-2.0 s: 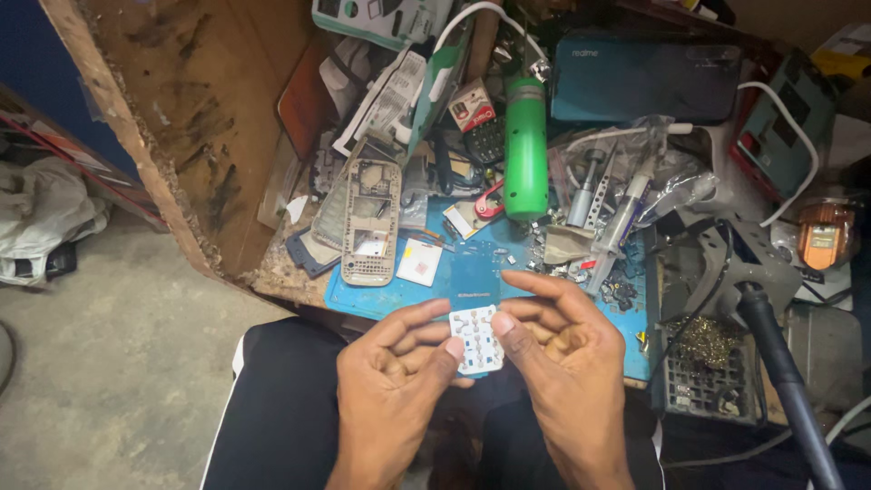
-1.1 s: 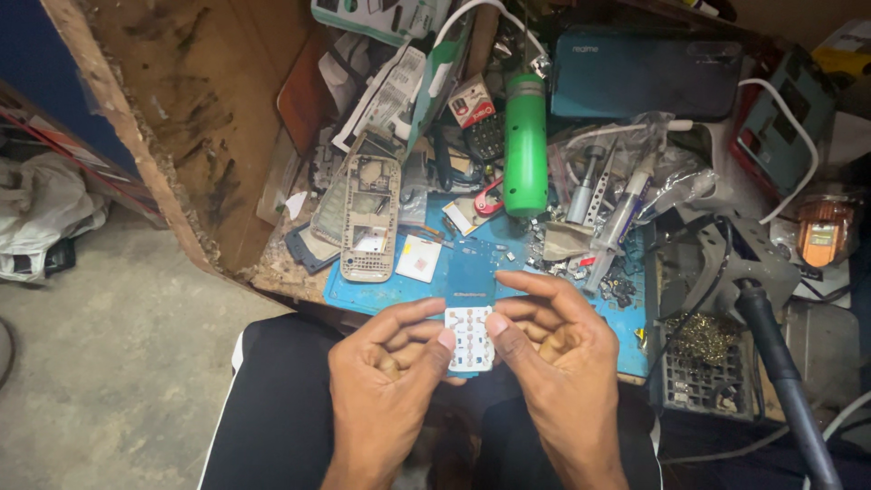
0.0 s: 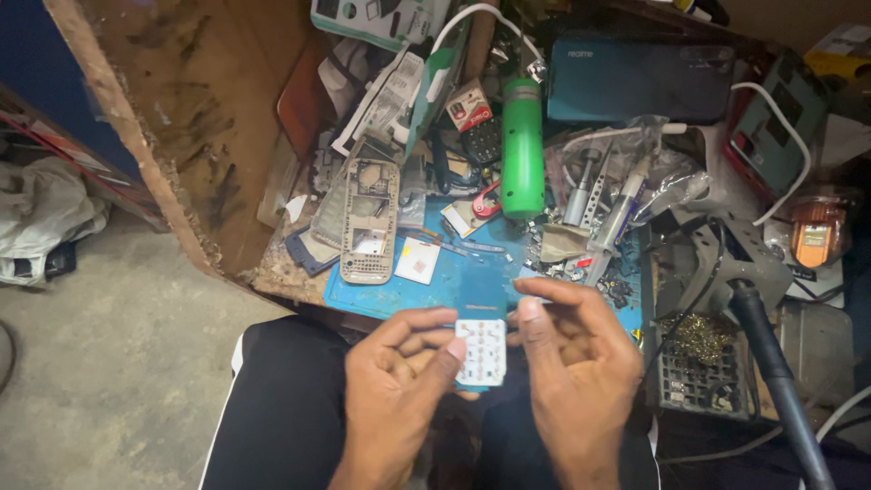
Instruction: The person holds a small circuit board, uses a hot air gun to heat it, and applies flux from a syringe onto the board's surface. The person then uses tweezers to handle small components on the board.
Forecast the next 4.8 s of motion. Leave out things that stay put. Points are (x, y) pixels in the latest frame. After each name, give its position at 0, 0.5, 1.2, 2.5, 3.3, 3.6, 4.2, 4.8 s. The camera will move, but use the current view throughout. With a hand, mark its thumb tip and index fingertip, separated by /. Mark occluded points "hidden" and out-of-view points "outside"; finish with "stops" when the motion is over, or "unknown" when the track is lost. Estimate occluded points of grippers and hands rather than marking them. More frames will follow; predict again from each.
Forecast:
blue circuit board with white keypad: (482, 321) (512, 329) (442, 288) (442, 306) (445, 306) (445, 304) stops
left hand: (459, 346)/(457, 315) (493, 354)/(489, 323) (420, 316)/(416, 286) (421, 328)/(417, 301) (424, 329)/(423, 304) (425, 328)/(423, 302) (438, 344)/(428, 295) (439, 341)/(427, 293)
right hand: (527, 307)/(528, 285) (581, 301)/(579, 285) (476, 329)/(478, 291) (460, 342)/(472, 301) (460, 344)/(472, 300) (464, 341)/(473, 298) (486, 332)/(480, 298) (468, 344)/(478, 298)

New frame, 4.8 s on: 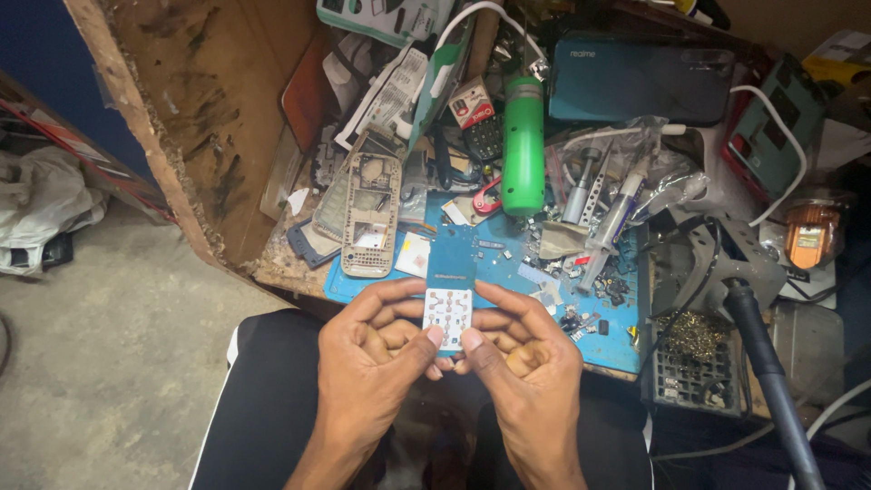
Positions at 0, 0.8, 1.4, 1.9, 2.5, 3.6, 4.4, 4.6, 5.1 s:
right hand: (467, 335)/(478, 290) (466, 337)/(475, 290) (466, 338)/(469, 288) (467, 337)/(473, 290) (468, 338)/(468, 313) (469, 339)/(462, 312) (470, 338)/(463, 307) (469, 339)/(463, 308) (485, 335)/(493, 297)

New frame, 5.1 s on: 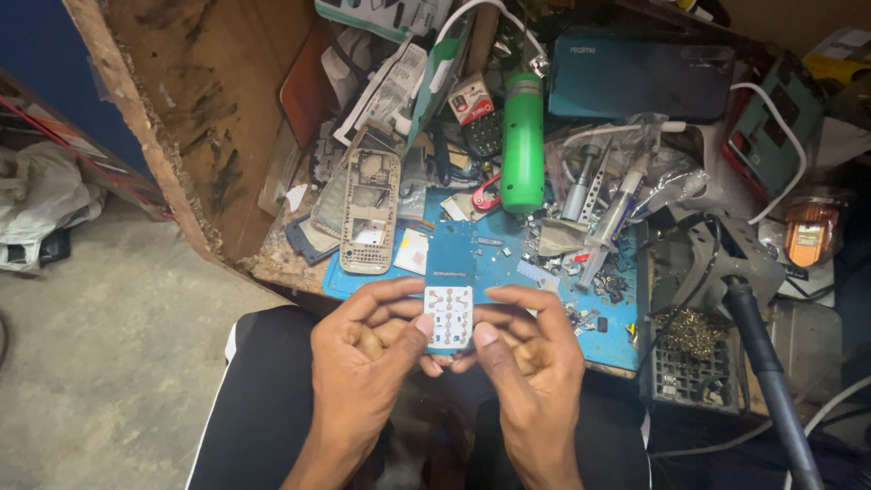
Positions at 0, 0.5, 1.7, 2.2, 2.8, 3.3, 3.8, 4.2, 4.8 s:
blue circuit board with white keypad: (449, 289) (466, 299) (475, 296) (474, 295) (470, 298) (470, 299) (464, 302) (466, 303) (456, 310)
left hand: (429, 321)/(424, 283) (441, 335)/(438, 296) (448, 340)/(445, 279) (447, 342)/(445, 277) (448, 345)/(441, 284) (444, 341)/(441, 288) (442, 341)/(435, 292) (440, 338)/(435, 293) (438, 328)/(438, 325)

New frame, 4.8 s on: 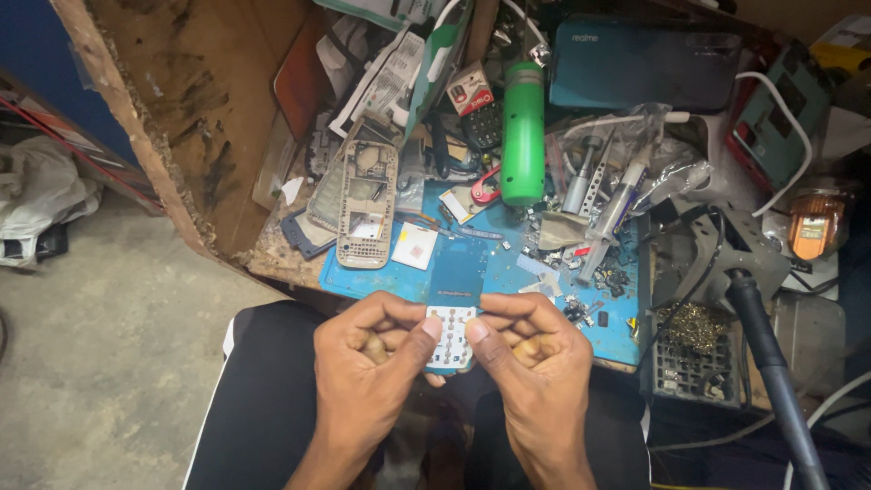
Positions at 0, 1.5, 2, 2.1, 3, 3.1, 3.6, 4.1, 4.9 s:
blue circuit board with white keypad: (453, 305) (449, 304) (450, 304) (449, 304) (450, 302) (450, 302) (452, 302) (455, 299) (442, 290)
left hand: (435, 324)/(435, 320) (432, 322)/(430, 318) (433, 323)/(433, 317) (431, 323)/(432, 318) (432, 321)/(431, 315) (432, 321)/(430, 315) (433, 320)/(434, 315) (434, 322)/(436, 310) (427, 317)/(426, 293)
right hand: (476, 329)/(483, 303) (476, 328)/(477, 304) (476, 324)/(480, 304) (475, 323)/(478, 304) (472, 327)/(477, 301) (472, 326)/(477, 300) (474, 326)/(480, 303) (476, 324)/(483, 299) (462, 337)/(466, 284)

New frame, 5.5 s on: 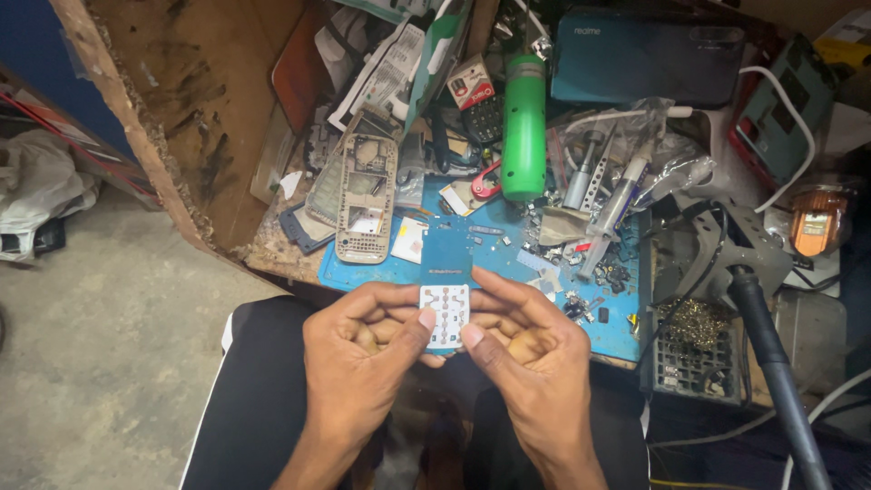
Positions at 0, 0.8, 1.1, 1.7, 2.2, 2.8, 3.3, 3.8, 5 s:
blue circuit board with white keypad: (445, 286) (457, 279) (466, 283) (481, 285) (507, 285) (510, 273) (515, 281) (516, 281) (513, 331)
left hand: (430, 314)/(430, 294) (441, 316)/(439, 283) (450, 320)/(448, 289) (465, 305)/(466, 293) (488, 330)/(487, 288) (488, 321)/(484, 271) (491, 312)/(493, 281) (491, 311)/(493, 283) (487, 384)/(486, 347)
right hand: (467, 332)/(474, 273) (475, 325)/(491, 267) (486, 313)/(501, 274) (505, 312)/(515, 288) (525, 300)/(547, 287) (528, 317)/(547, 279) (535, 326)/(546, 288) (535, 329)/(547, 286) (525, 389)/(542, 335)

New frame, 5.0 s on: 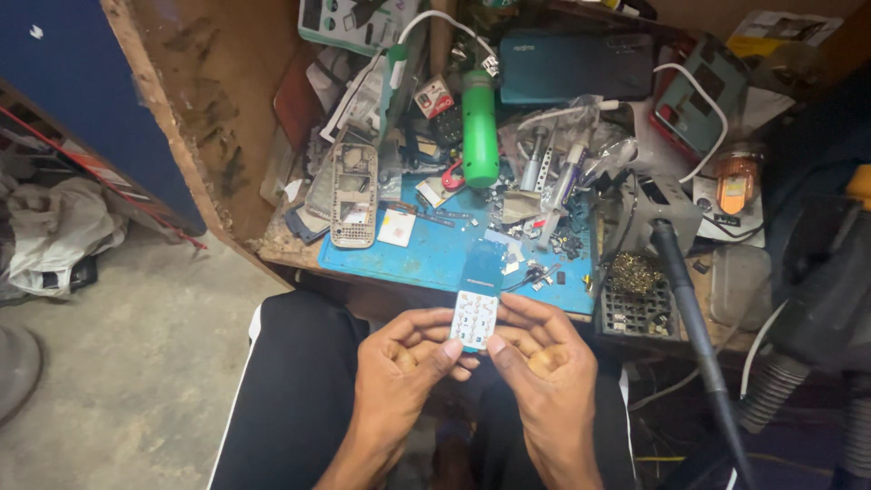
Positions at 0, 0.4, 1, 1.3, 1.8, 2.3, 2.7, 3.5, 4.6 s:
blue circuit board with white keypad: (478, 295) (472, 274) (449, 258) (438, 255) (438, 251) (438, 251) (438, 251) (432, 266) (428, 260)
black-handled soldering iron: (686, 297) (686, 297) (686, 297) (686, 297) (686, 297) (699, 309) (647, 364) (614, 334) (571, 255)
left hand: (458, 342)/(458, 316) (444, 315)/(438, 292) (424, 294)/(416, 269) (391, 281)/(379, 265) (395, 293)/(394, 273) (395, 289)/(389, 276) (428, 296)/(383, 253) (414, 302)/(394, 261) (404, 280)/(380, 240)
right hand: (491, 343)/(504, 298) (481, 321)/(499, 280) (481, 317)/(499, 277) (515, 338)/(515, 311) (593, 369)/(664, 325) (686, 325)/(713, 297) (669, 389)/(695, 351) (633, 350)/(629, 328) (559, 259)/(569, 250)

